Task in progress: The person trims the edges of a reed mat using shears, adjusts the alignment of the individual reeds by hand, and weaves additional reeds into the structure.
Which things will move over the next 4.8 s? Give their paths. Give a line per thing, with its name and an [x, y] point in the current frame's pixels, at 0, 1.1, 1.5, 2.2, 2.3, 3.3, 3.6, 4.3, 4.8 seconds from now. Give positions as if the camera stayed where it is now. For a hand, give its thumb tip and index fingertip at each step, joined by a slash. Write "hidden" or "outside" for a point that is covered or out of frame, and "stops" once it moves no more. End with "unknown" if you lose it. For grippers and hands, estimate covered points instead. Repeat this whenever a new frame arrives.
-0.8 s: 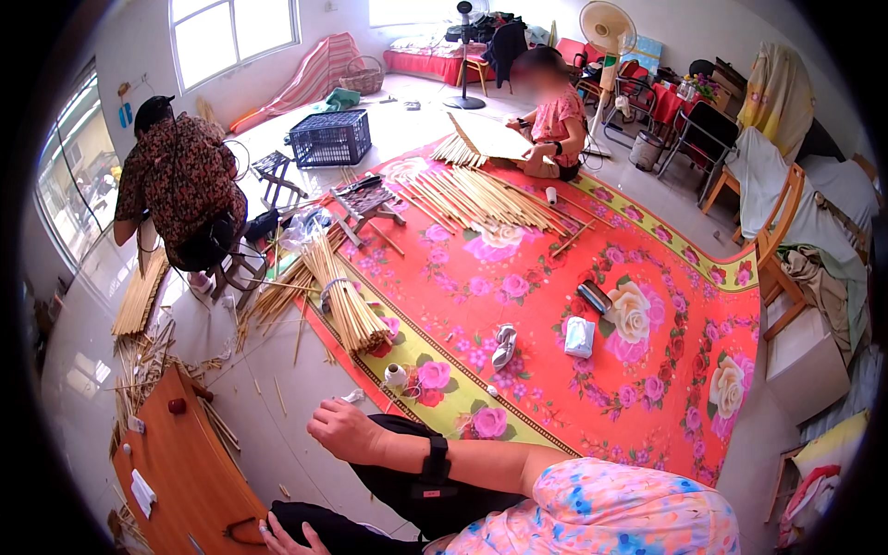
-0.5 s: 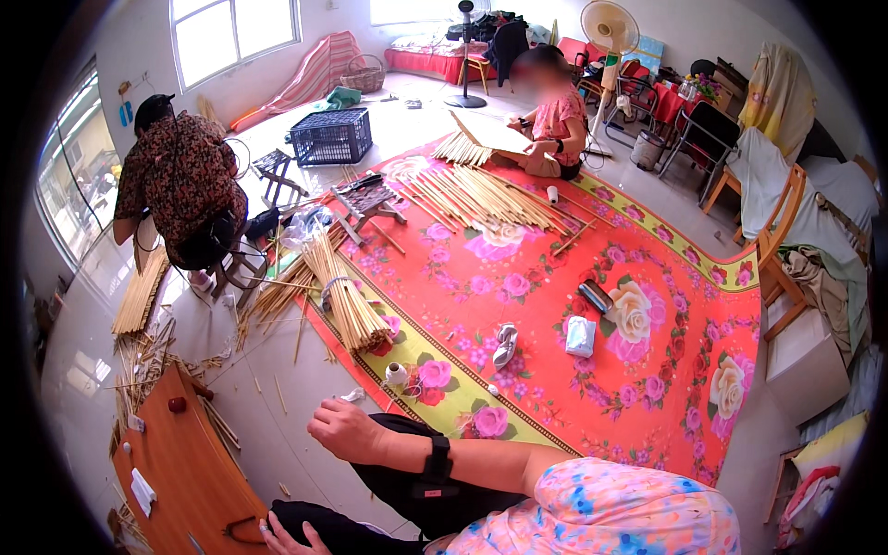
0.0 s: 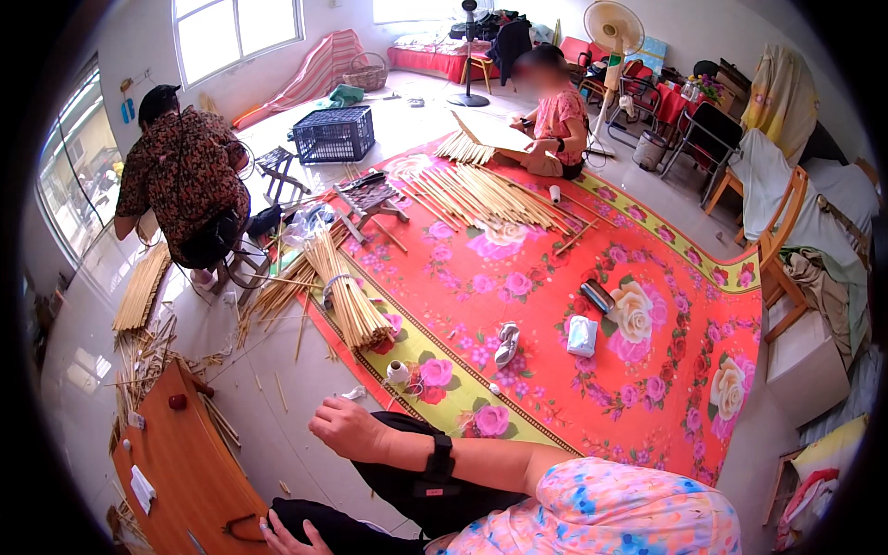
right hand: [322, 432]/[323, 428] [322, 434]/[323, 430] [323, 435]/[323, 431] [331, 431]/[331, 431] [339, 413]/[344, 415] [311, 385]/[310, 376] [305, 383]/[303, 375] [294, 390]/[291, 385] [312, 412]/[311, 409]

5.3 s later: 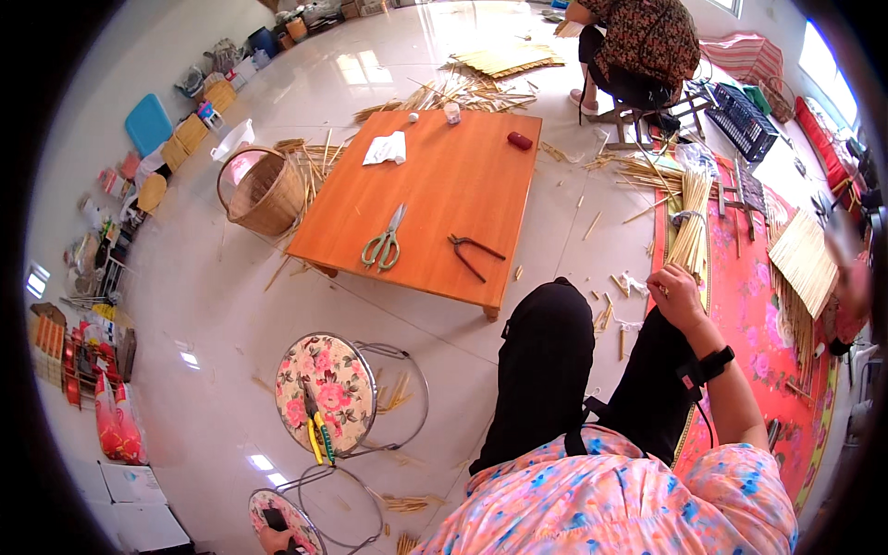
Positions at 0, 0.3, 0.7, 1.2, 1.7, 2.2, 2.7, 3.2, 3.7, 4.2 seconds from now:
black smartphone: [275, 520] [279, 522] [266, 520] [266, 521] hidden hidden hidden hidden hidden [311, 474]
short reed piece: [663, 290] [672, 285] [673, 281] [695, 272] [729, 255] [738, 296] [733, 305] [724, 286] [693, 259] [668, 239]
left hand: [293, 531]/[276, 527] [294, 532]/[283, 537] [284, 530]/[273, 532] [279, 526]/[257, 516] [288, 502]/[264, 495] [284, 479]/[260, 473] [273, 468]/[250, 465] [246, 334]/[216, 317] [351, 207]/[345, 171] [408, 172]/[397, 153]
right hand: [653, 286]/[655, 284] [659, 279]/[659, 277] [660, 276]/[661, 273] [683, 264]/[686, 262] [728, 255]/[727, 254] [736, 292]/[734, 292] [731, 301]/[728, 304] [729, 289]/[724, 289] [704, 254]/[699, 257] [666, 240]/[667, 244]

